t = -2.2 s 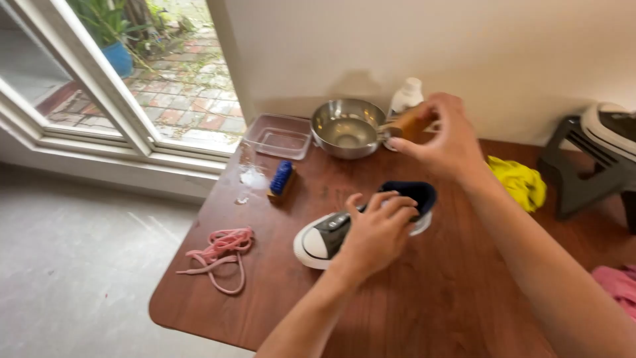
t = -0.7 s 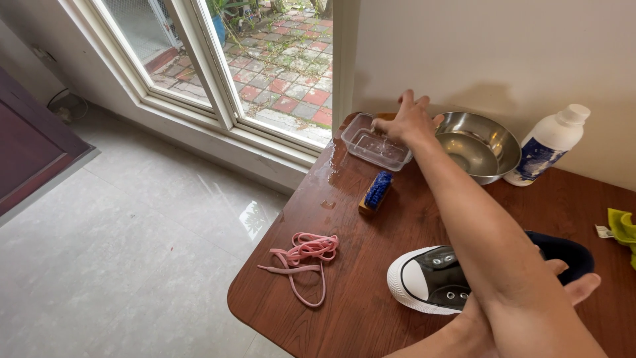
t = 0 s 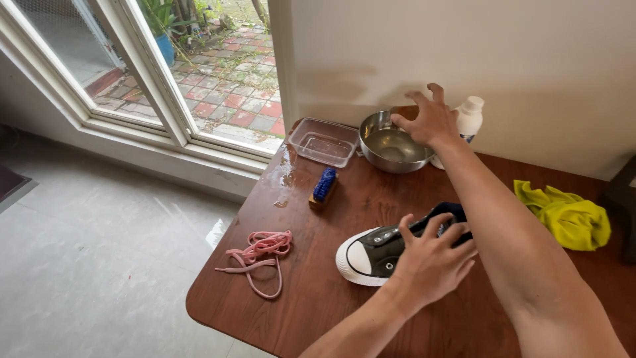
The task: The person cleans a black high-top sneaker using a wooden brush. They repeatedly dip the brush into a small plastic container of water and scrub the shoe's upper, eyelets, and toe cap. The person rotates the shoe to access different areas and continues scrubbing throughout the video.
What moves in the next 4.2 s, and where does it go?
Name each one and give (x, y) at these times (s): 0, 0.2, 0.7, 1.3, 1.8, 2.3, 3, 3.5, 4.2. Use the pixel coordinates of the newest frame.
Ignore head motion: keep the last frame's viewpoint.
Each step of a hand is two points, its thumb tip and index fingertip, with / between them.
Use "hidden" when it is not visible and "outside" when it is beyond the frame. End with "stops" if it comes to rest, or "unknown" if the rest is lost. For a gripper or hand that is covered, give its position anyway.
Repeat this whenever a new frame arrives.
wooden brush with brown bristles: (404, 115) (410, 124) (491, 151) (498, 259) (501, 254) (484, 259) (490, 257) (517, 243) (511, 251)
black high-top sneaker: (399, 249) (404, 247) (414, 250) (423, 250) (425, 251) (428, 249) (426, 247) (431, 249) (421, 248)
left hand: (468, 255)/(474, 245) (469, 251)/(478, 245) (470, 250)/(471, 236) (471, 243)/(466, 239) (473, 235)/(463, 248) (480, 235)/(463, 250) (484, 230)/(463, 244) (486, 237)/(464, 252) (484, 248)/(481, 236)
right hand: (393, 117)/(406, 101) (400, 128)/(411, 116) (525, 135)/(499, 142) (493, 282)/(527, 260) (472, 276)/(523, 271) (459, 283)/(509, 279) (460, 287)/(506, 283) (499, 265)/(539, 262) (493, 284)/(532, 266)

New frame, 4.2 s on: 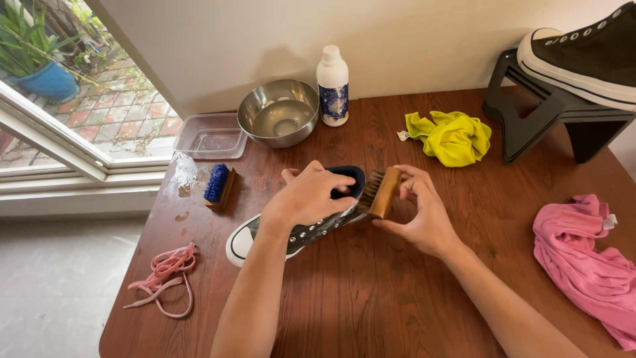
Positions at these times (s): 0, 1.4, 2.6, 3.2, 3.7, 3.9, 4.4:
wooden brush with brown bristles: (382, 192) (377, 191) (372, 197) (358, 210) (328, 239) (368, 199) (364, 204)
left hand: (352, 200)/(354, 186) (338, 198)/(346, 190) (333, 178)/(343, 186) (327, 191)/(343, 182) (326, 192)/(342, 183) (335, 188)/(342, 185) (334, 191)/(342, 186)
right hand: (373, 228)/(402, 200) (361, 231)/(392, 206) (357, 228)/(385, 212) (343, 242)/(370, 224) (329, 264)/(344, 246) (358, 234)/(384, 213) (351, 234)/(381, 214)

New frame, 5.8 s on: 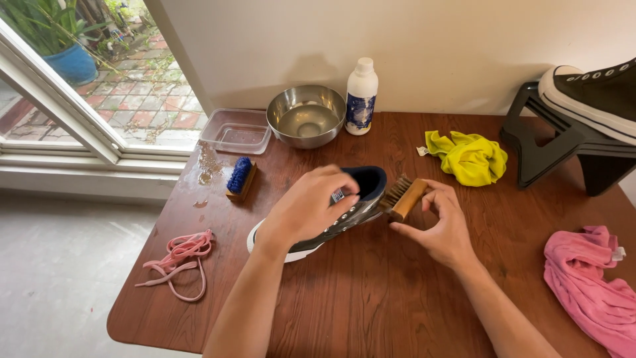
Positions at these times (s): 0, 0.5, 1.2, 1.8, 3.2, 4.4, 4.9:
wooden brush with brown bristles: (404, 199) (390, 212) (377, 213) (356, 232) (400, 192) (377, 209) (376, 215)
left hand: (353, 202)/(354, 198) (337, 217)/(349, 211) (343, 205)/(357, 195) (347, 199)/(360, 194) (345, 198)/(358, 200) stops
right hand: (393, 229)/(428, 214) (379, 243)/(415, 224) (362, 246)/(394, 235) (357, 264)/(380, 243) (377, 222)/(419, 217) (365, 246)/(396, 230) (368, 250)/(397, 231)

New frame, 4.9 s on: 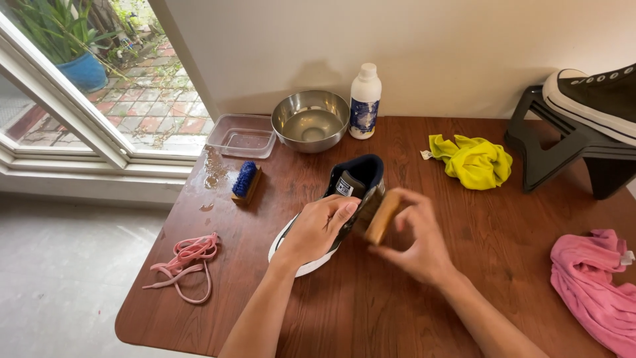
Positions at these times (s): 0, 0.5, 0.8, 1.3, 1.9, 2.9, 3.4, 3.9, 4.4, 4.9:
wooden brush with brown bristles: (380, 217) (386, 210) (378, 224) (373, 221) (378, 222) (407, 189) (377, 209) (366, 228) (381, 224) (393, 192)
right hand: (372, 252)/(401, 233) (380, 244)/(411, 227) (376, 260)/(405, 238) (378, 253)/(396, 238) (383, 255)/(400, 240) (383, 217)/(421, 214) (363, 239)/(397, 229) (368, 261)/(389, 241) (388, 261)/(408, 237) (384, 221)/(413, 214)

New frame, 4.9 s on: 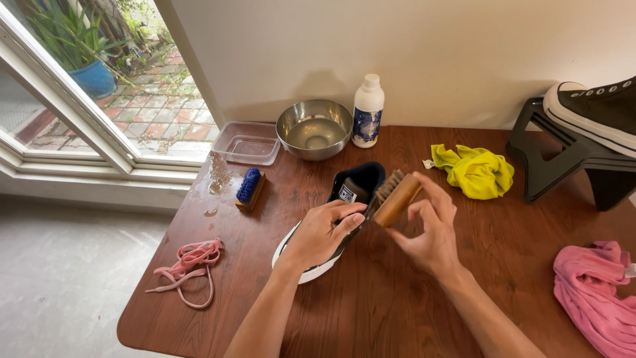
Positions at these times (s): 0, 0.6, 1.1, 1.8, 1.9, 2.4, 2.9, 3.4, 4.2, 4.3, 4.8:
wooden brush with brown bristles: (396, 199) (372, 235) (384, 219) (354, 244) (364, 238) (386, 212) (377, 227) (383, 218) (370, 221) (356, 241) (355, 246)
left hand: (361, 212)/(366, 206) (348, 208)/(352, 214) (351, 217)/(357, 214) (348, 213)/(349, 220) (349, 212)/(347, 222) (348, 207)/(354, 208) (349, 207)/(356, 207) (351, 217)/(353, 210) stops
right hand: (386, 227)/(415, 221) (365, 262)/(394, 249) (370, 250)/(402, 233) (354, 273)/(380, 256) (360, 264)/(386, 252) (374, 243)/(403, 237) (372, 261)/(398, 245) (370, 246)/(401, 230) (360, 253)/(391, 237) (356, 275)/(384, 250) (355, 279)/(382, 257)

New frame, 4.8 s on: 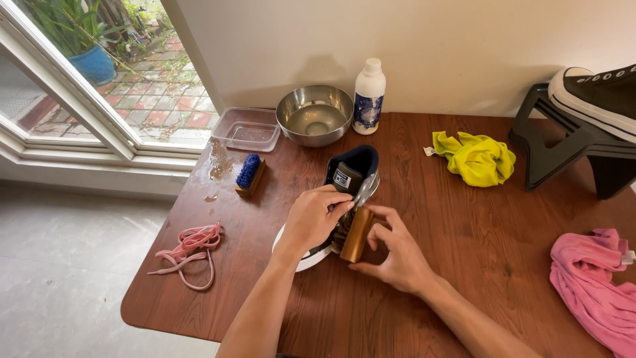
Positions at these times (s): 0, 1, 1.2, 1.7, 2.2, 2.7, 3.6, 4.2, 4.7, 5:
wooden brush with brown bristles: (353, 234) (386, 203) (368, 208) (350, 228) (353, 230) (347, 237) (370, 216) (358, 230) (358, 226) (376, 213)
left hand: (345, 203)/(354, 198) (333, 192)/(326, 223) (332, 202)/(325, 228) (333, 205)/(328, 228) (337, 203)/(333, 223) (327, 197)/(328, 212) (314, 246)/(309, 225) (326, 267)/(322, 239) stops
right hand: (352, 266)/(379, 245) (371, 232)/(405, 229) (357, 240)/(387, 231) (345, 257)/(374, 244) (356, 263)/(380, 242) (349, 270)/(374, 248) (358, 248)/(395, 237) (352, 261)/(385, 244) (348, 258)/(381, 246) (359, 244)/(396, 236)

